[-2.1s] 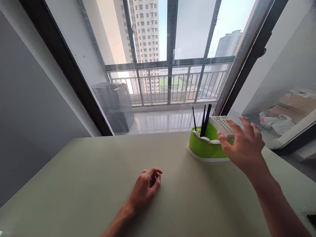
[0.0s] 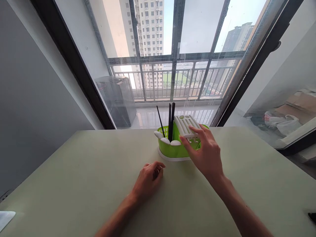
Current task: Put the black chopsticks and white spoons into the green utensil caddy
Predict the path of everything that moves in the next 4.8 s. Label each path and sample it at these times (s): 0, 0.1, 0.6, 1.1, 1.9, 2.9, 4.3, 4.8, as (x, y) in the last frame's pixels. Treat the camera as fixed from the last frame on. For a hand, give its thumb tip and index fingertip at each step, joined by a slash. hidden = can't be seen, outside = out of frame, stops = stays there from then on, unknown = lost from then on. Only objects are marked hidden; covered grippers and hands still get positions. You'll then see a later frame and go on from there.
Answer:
green utensil caddy: (181, 140) (179, 140) (170, 145) (167, 147) (163, 151) (163, 158) stops
bunch of black chopsticks: (171, 124) (171, 124) (171, 124) (171, 124) (171, 124) (171, 124) (151, 134) (103, 114)
left hand: (162, 169)/(165, 170) (162, 170)/(165, 170) (168, 178)/(174, 178) (169, 180)/(174, 180) (179, 190)/(181, 191) (169, 199)/(175, 200) (157, 119)/(153, 122) (76, 100)/(79, 100)
right hand: (183, 137)/(189, 129) (182, 138)/(188, 129) (168, 150)/(172, 136) (168, 155)/(165, 138) (163, 164)/(159, 144) (171, 163)/(159, 148) (173, 171)/(162, 147) (173, 173)/(161, 149)

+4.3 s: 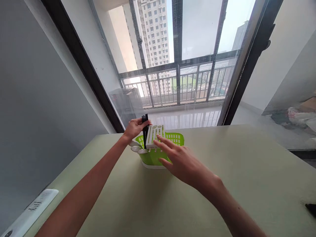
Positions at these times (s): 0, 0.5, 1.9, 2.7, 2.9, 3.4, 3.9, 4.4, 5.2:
bunch of black chopsticks: (145, 132) (113, 119) (76, 215) (75, 220) stops
bunch of white spoons: (138, 148) (138, 148) (138, 148) (138, 148) (138, 148) (138, 148) (144, 154) (121, 153) (105, 200)
left hand: (152, 121)/(151, 124) (96, 111)/(98, 111) (112, 178)/(105, 177) (120, 167)/(115, 147) (132, 165)/(124, 139) (150, 160)/(149, 146) (152, 158)/(149, 152) (131, 151)/(124, 151) (121, 180)/(108, 186)
right hand: (161, 158)/(154, 141) (162, 159)/(153, 142) (162, 164)/(154, 146) (162, 165)/(154, 146) (162, 165)/(154, 146) (163, 164)/(154, 145) (162, 163)/(154, 146) (160, 165)/(154, 147) (157, 167)/(153, 148)

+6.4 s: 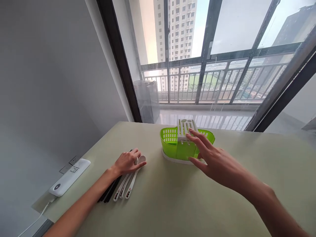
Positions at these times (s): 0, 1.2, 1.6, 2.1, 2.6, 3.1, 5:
green utensil caddy: (186, 143) (176, 138) (144, 133) stops
left hand: (146, 162)/(140, 160) (181, 137)/(183, 124) (143, 129)/(144, 119) (198, 162)/(201, 151) (194, 166)/(204, 178) (193, 175)/(199, 171) (192, 170)/(197, 170)
right hand: (192, 157)/(186, 137) (238, 167)/(219, 154) (237, 171)/(218, 156) (203, 180)/(198, 177) (182, 190)/(183, 196) (180, 189)/(179, 193) (185, 192)/(182, 195)

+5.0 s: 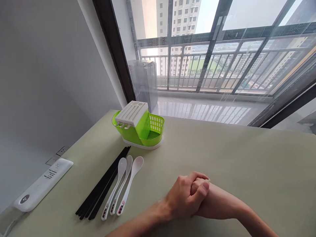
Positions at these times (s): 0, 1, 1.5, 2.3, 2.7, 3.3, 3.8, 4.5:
right hand: (194, 208)/(190, 213) (194, 207)/(191, 211) (194, 207)/(191, 212) (194, 207)/(192, 211) (194, 209)/(194, 209) (189, 223)/(196, 214) (183, 227)/(199, 215) (192, 220)/(200, 210)

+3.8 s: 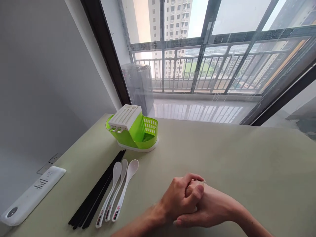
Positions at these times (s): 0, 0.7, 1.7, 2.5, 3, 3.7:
right hand: (178, 229)/(193, 217) (187, 222)/(195, 211) stops

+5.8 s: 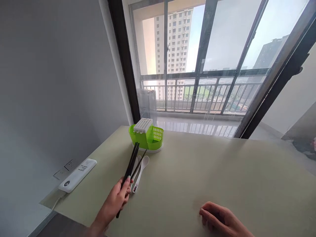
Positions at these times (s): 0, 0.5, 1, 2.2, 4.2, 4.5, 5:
bunch of black chopsticks: (129, 175) (181, 190) (180, 192) (173, 184) (179, 191) stops
bunch of white spoons: (140, 172) (140, 172) (140, 172) (140, 172) (212, 182) (214, 179) (212, 199)
right hand: (201, 211)/(199, 221) (177, 177)/(176, 181) (175, 170)/(177, 178) (174, 175)/(172, 164) unknown

